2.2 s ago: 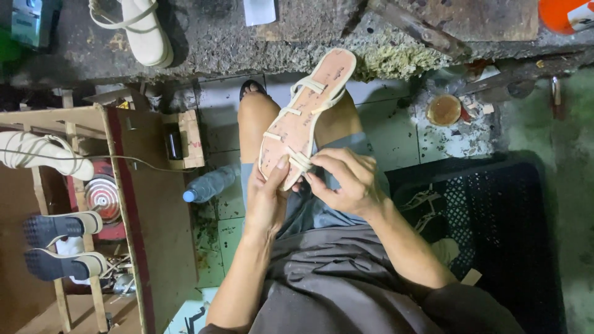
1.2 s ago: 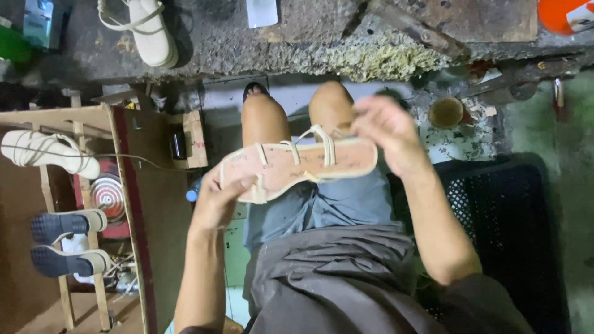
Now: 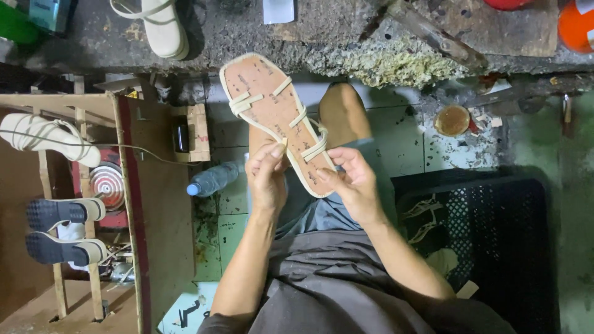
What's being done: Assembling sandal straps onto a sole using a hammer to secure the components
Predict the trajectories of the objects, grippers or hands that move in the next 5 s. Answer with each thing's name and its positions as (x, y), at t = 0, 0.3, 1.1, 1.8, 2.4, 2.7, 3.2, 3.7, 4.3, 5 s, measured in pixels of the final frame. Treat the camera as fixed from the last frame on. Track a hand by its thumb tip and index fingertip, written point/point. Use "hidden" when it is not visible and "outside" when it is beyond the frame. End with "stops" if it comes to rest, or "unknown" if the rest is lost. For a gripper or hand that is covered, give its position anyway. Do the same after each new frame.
cream strappy sandal upper with insole: (280, 121) (279, 122) (289, 153) (295, 147) (296, 103) (281, 114) (284, 130) (277, 148) (338, 139) (326, 147)
black and cream heeled sole: (66, 212) (66, 212) (66, 212) (66, 212) (66, 212) (66, 212) (66, 212) (66, 212) (57, 211) (202, 172)
left hand: (278, 150)/(286, 143) (278, 149)/(283, 148) (302, 161)/(306, 150) (321, 188)/(316, 163) (252, 145)/(248, 122) (275, 145)/(265, 128) (277, 140)/(276, 137) (253, 176)/(252, 160) (89, 197)/(78, 206) (266, 223)/(243, 186)
right hand: (319, 173)/(328, 151) (316, 177)/(327, 155) (312, 185)/(306, 179) (318, 188)/(316, 183) (342, 155)/(340, 143) (333, 165)/(325, 157) (337, 144)/(350, 122) (345, 157)/(334, 140) (387, 141)/(386, 135) (271, 241)/(275, 177)

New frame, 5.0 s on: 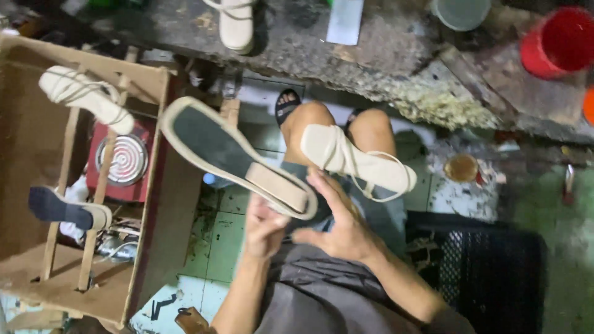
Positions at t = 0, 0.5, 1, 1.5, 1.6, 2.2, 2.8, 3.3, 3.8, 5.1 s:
cream strappy sandal upper with insole: (355, 161) (355, 161) (352, 160) (332, 149) (328, 159) (315, 172) (314, 172) (314, 175) (308, 177) (346, 202)
black and cream heeled sole: (237, 158) (298, 164) (273, 200) (301, 165) (298, 168) (309, 177) (309, 177) (309, 179) (304, 181) (345, 204)
left hand: (285, 220)/(270, 180) (315, 178)/(309, 166) (243, 180)/(237, 167) (274, 139)/(260, 118) (266, 141)/(263, 123) (279, 152)/(265, 124) (279, 152)/(268, 126) (274, 157)/(259, 140) (267, 154)/(257, 131) (313, 173)/(339, 173)
right hand: (293, 236)/(313, 175) (321, 219)/(334, 185) (405, 180)/(417, 164) (383, 169)/(378, 163) (375, 179)/(370, 173) (358, 191)/(353, 184) (357, 192)/(352, 183) (356, 193)/(352, 185) (349, 192)/(346, 185) (376, 157)/(376, 151)

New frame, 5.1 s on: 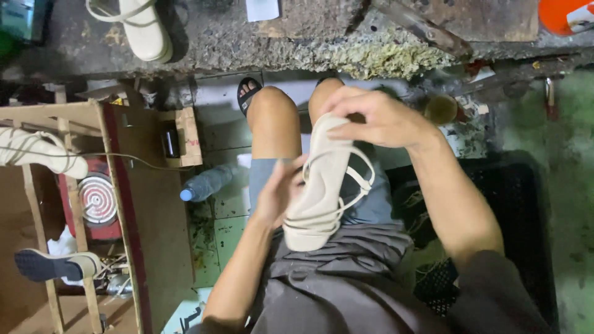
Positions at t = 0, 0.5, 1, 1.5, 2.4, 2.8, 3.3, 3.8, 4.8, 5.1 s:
cream strappy sandal upper with insole: (320, 186) (298, 194) (291, 189) (310, 208) (296, 192) (289, 186) (269, 174) (272, 157) (302, 157) (292, 167)
black and cream heeled sole: (316, 191) (285, 175) (280, 170) (289, 184) (288, 180) (284, 181) (267, 179) (272, 164) (296, 152) (286, 160)
left hand: (280, 165)/(309, 157) (268, 136)/(289, 142) (269, 142)/(287, 148) (260, 150)/(280, 152) (270, 161)/(291, 161) (277, 176)/(291, 156) (187, 157)/(214, 150) (212, 175)/(212, 168) (273, 172)/(274, 152) (288, 173)/(282, 154)
right hand: (329, 136)/(328, 129) (316, 202)/(315, 194) (276, 199)/(293, 169) (296, 206)/(311, 199) (282, 202)/(292, 182) (277, 195)/(277, 181) (359, 165)/(353, 147) (335, 145)/(341, 128) (314, 163)/(304, 142) (292, 171)/(284, 153)

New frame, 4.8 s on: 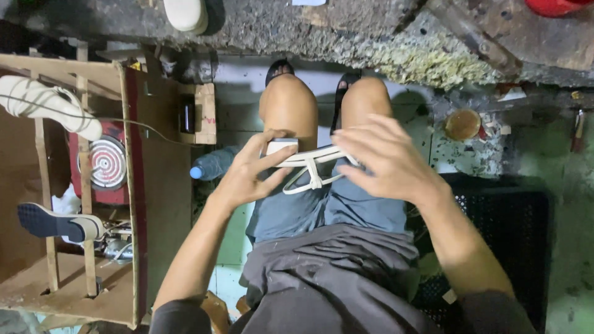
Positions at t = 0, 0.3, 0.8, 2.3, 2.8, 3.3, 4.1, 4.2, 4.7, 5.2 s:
cream strappy sandal upper with insole: (325, 158) (312, 166) (311, 169) (316, 168) (320, 164) (330, 162) (323, 156) (319, 159) stops
black and cream heeled sole: (320, 151) (307, 158) (304, 163) (313, 161) (317, 158) (328, 155) (319, 151) (315, 153) stops
black and cream heeled sole: (60, 224) (60, 224) (60, 224) (60, 224) (60, 224) (60, 224) (60, 224) (60, 224) (50, 223) (62, 194)
left hand: (292, 168)/(298, 148) (307, 171)/(305, 151) (301, 177)/(304, 160) (308, 176)/(310, 158) (303, 173)/(306, 162) (307, 159)/(316, 154) (236, 160)/(218, 137) (157, 165)/(133, 154) (85, 190)/(83, 221) (102, 130)/(103, 128)
right hand: (336, 166)/(330, 143) (312, 171)/(308, 151) (308, 174)/(305, 160) (316, 168)/(314, 156) (318, 167)/(324, 151) (340, 165)/(331, 149) (356, 143)/(343, 130) (354, 140)/(345, 133) (357, 149)/(349, 142) (355, 149)/(348, 142)

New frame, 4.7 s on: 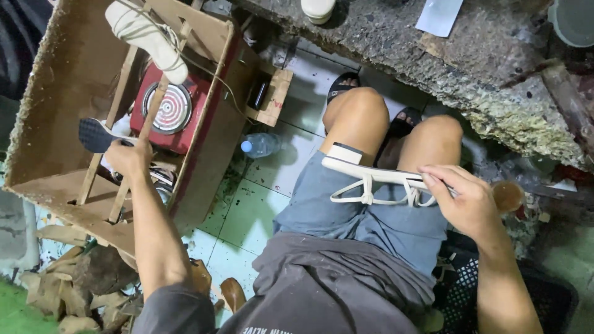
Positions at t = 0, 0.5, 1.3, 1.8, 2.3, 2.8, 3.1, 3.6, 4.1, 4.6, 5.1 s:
cream strappy sandal upper with insole: (382, 178) (382, 176) (385, 179) (403, 184) (402, 182) (406, 181) (407, 184) (428, 186) (432, 190) (436, 195) (438, 193)
black and cream heeled sole: (381, 171) (380, 168) (386, 171) (403, 176) (402, 174) (404, 172) (406, 177) (427, 179) (427, 182) (433, 186) (435, 184)
black and cream heeled sole: (110, 139) (130, 118) stops
cream strappy sandal upper: (147, 39) (148, 36) (144, 92) stops
left hand: (148, 121)/(135, 148) (182, 74)/(183, 73) (292, 135)/(293, 117) (401, 189)/(406, 174) (394, 187)/(402, 171) (393, 184)/(401, 171) (392, 188)/(406, 174) (426, 195)/(435, 177) (430, 193)/(434, 185) (433, 198)/(440, 188) (432, 192)/(438, 186)
right hand: (430, 178)/(423, 169) (429, 177)/(423, 168) (426, 199)/(421, 174) (411, 188)/(410, 172) (407, 190)/(408, 173) (421, 192)/(417, 172) (409, 184)/(412, 175) (435, 193)/(437, 179) (434, 192)/(437, 185) (443, 197)/(443, 185) (445, 195)/(442, 186)

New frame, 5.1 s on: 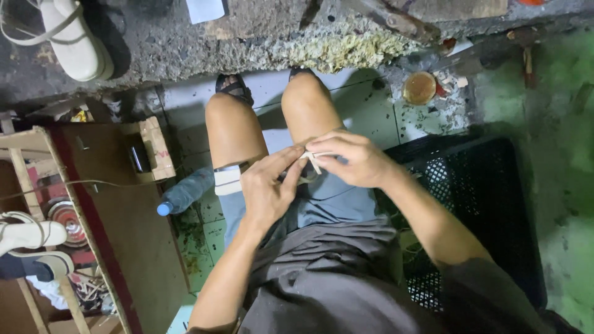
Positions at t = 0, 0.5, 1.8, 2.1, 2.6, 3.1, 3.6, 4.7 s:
cream strappy sandal upper with insole: (309, 158) (314, 157) (317, 164) (313, 166) (319, 206) (300, 228) (294, 228) (248, 225)
black and cream heeled sole: (302, 152) (304, 153) (307, 159) (304, 162) (316, 190) (292, 212) (292, 215) (243, 214)
left hand: (305, 160)/(306, 151) (317, 160)/(315, 149) (312, 165)/(315, 160) (326, 173)/(319, 154) (318, 200)/(308, 188) (296, 217)/(289, 206) (280, 222)/(271, 212) (249, 227)/(227, 211)
right hand: (317, 155)/(307, 150) (324, 151)/(315, 150) (318, 160)/(317, 159) (324, 161)/(323, 156) (315, 198)/(316, 190) (286, 220)/(291, 221) (276, 239)/(275, 209) (232, 231)/(234, 212)

